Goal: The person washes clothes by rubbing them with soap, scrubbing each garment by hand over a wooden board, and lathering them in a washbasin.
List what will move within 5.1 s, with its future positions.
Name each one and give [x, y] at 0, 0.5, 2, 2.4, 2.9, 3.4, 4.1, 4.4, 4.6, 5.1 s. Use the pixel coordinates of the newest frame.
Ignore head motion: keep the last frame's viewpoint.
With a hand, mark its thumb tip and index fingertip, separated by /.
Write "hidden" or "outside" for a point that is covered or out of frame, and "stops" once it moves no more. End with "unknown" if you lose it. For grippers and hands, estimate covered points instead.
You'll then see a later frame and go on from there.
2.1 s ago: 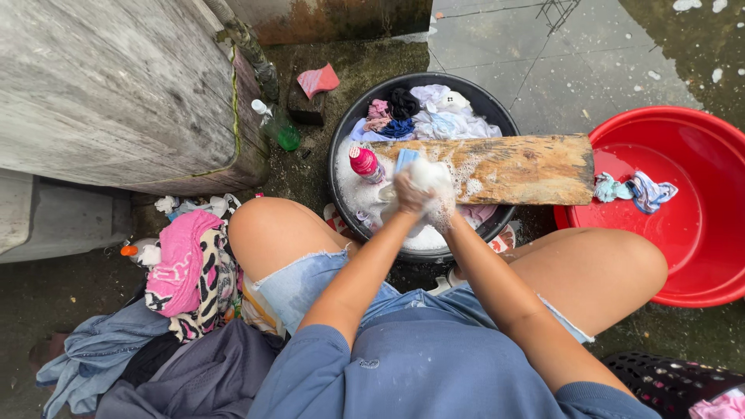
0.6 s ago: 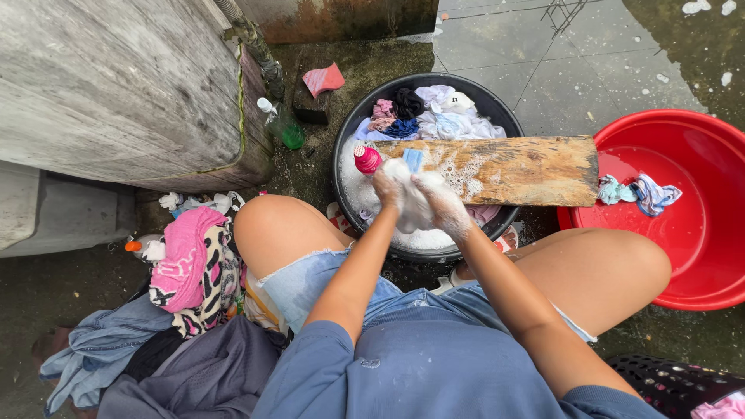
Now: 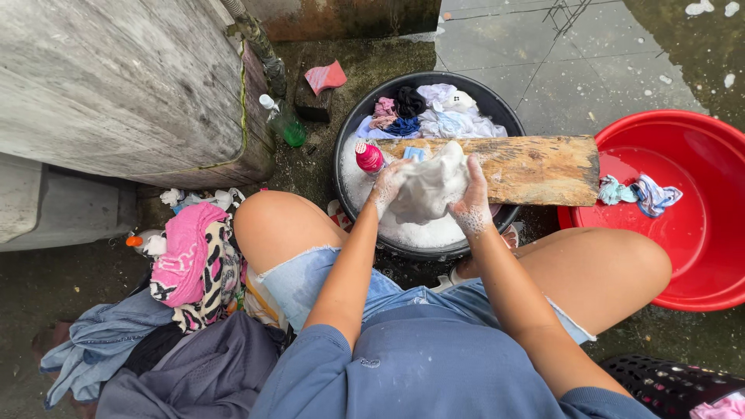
soapy white garment: [430, 186] [413, 191] [419, 202] [435, 184] [433, 174] [435, 175] [417, 195] [423, 180] [435, 171] [418, 180]
left hand: [414, 170]/[416, 166] [419, 162]/[419, 158] [429, 180]/[418, 178] [416, 182]/[406, 184] [393, 152]/[375, 149] [416, 178]/[413, 163] [405, 162]/[399, 162] [401, 154]/[396, 151] [417, 174]/[414, 160] [429, 158]/[406, 141]
right hand: [479, 157]/[445, 152] [437, 174]/[423, 174] [438, 160]/[425, 165] [469, 169]/[449, 166] [501, 168]/[457, 160] [480, 138]/[442, 143] [433, 162]/[413, 175] [464, 166]/[425, 169] [485, 148]/[443, 145] [432, 168]/[418, 170]

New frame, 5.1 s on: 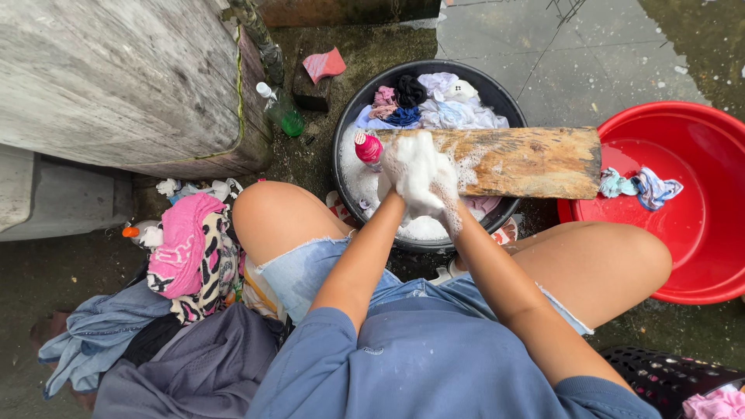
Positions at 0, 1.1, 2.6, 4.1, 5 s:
soapy white garment: [418, 172] [449, 170] [443, 166] [448, 160] [424, 182]
left hand: [430, 150]/[406, 131] [460, 154]/[445, 132] [433, 169]/[427, 163] [421, 183]/[418, 168] [428, 138]/[426, 137]
right hand: [432, 159]/[419, 161] [479, 144]/[456, 135] [444, 139]/[440, 142] [513, 140]/[463, 130] [456, 154]/[426, 162]

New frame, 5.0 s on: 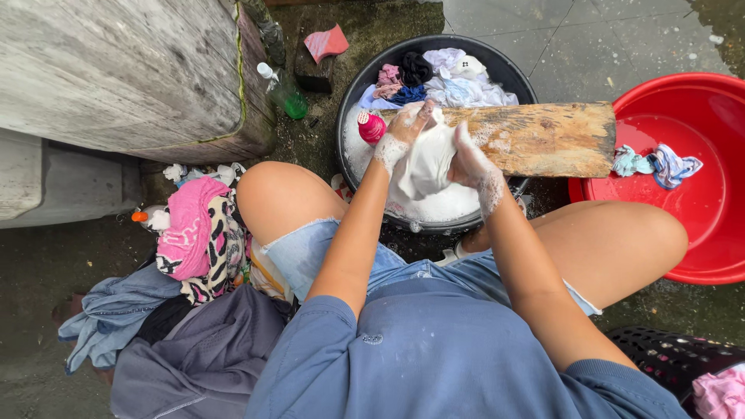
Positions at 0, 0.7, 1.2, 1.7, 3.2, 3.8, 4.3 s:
soapy white garment: [426, 157] [423, 160] [423, 152] [437, 162] [425, 159] [442, 176] [438, 141]
left hand: [430, 110]/[428, 111] [415, 122]/[404, 126] [408, 108]/[407, 98] [423, 125]/[426, 120] [421, 124]/[417, 124] [452, 174]/[452, 169] [442, 137]/[435, 126]
right hand: [459, 126]/[428, 136] [424, 135]/[407, 139] [473, 126]/[429, 125] [447, 127]/[427, 131] [419, 137]/[410, 139] [417, 143]/[416, 148] [450, 109]/[441, 126]

